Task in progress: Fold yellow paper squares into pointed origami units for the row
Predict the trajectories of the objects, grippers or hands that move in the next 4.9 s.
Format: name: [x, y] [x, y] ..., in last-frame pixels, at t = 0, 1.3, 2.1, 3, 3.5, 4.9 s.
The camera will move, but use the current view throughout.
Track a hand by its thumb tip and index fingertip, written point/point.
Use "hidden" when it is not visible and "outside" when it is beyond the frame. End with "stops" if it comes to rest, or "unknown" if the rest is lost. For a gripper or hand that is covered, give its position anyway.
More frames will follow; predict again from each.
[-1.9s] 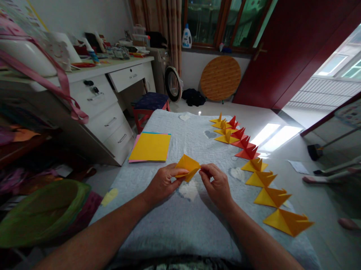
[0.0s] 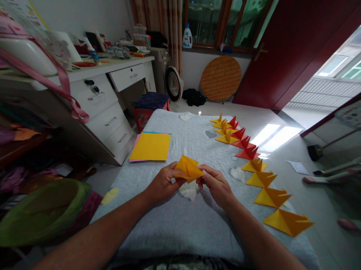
folded yellow origami paper: [188, 169] [188, 172] [190, 181] [189, 180] [188, 169] [190, 165]
left hand: [187, 180]/[193, 179] [188, 184]/[194, 179] [184, 185]/[194, 180] [189, 187]/[197, 186] [189, 178]/[190, 177] [190, 174]/[187, 161]
right hand: [202, 172]/[195, 173] [198, 173]/[193, 177] [191, 185]/[196, 178] [193, 180]/[199, 180] [196, 179]/[192, 177] [200, 174]/[198, 175]

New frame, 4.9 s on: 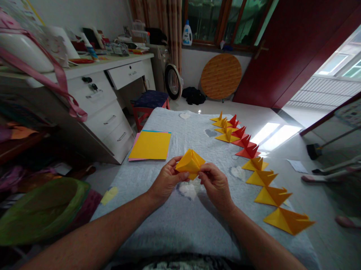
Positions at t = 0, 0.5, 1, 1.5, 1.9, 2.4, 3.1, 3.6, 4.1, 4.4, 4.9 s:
folded yellow origami paper: [190, 164] [187, 165] [187, 168] [190, 174] [190, 177] [190, 178] [190, 182] [191, 187] [191, 181] [188, 173] [189, 173]
left hand: [190, 173]/[187, 160] [193, 176]/[193, 174] [193, 177]/[194, 175] [195, 186]/[195, 183] [195, 187]/[196, 187] [197, 189]/[194, 187] [196, 193]/[194, 191] [195, 193]/[191, 194] [196, 190]/[194, 189] [196, 182]/[192, 176] [188, 175]/[185, 162]
right hand: [200, 173]/[198, 174] [196, 176]/[193, 176] [198, 174]/[196, 172] [200, 173]/[197, 180] [198, 174]/[198, 178] [199, 176]/[198, 181] [198, 177]/[200, 182] [200, 178]/[200, 182] [205, 170]/[204, 170] [189, 182]/[191, 175] [193, 179]/[193, 172]

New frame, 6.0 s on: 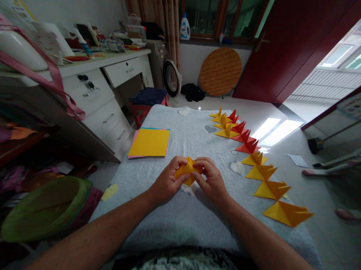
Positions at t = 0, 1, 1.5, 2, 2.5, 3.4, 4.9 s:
folded yellow origami paper: [187, 171] [185, 174] [184, 170] [184, 168] [182, 170] [180, 172] [180, 176]
left hand: [189, 175]/[189, 166] [181, 167]/[184, 165] [188, 171]/[186, 173] [185, 168]/[186, 168] [185, 170]/[187, 171] [184, 166]/[186, 168] [183, 163]/[182, 166]
right hand: [193, 172]/[193, 168] [193, 177]/[190, 180] [192, 178]/[188, 179] [198, 175]/[187, 175] [192, 179]/[183, 180] [193, 182]/[183, 184] [191, 184]/[185, 188]

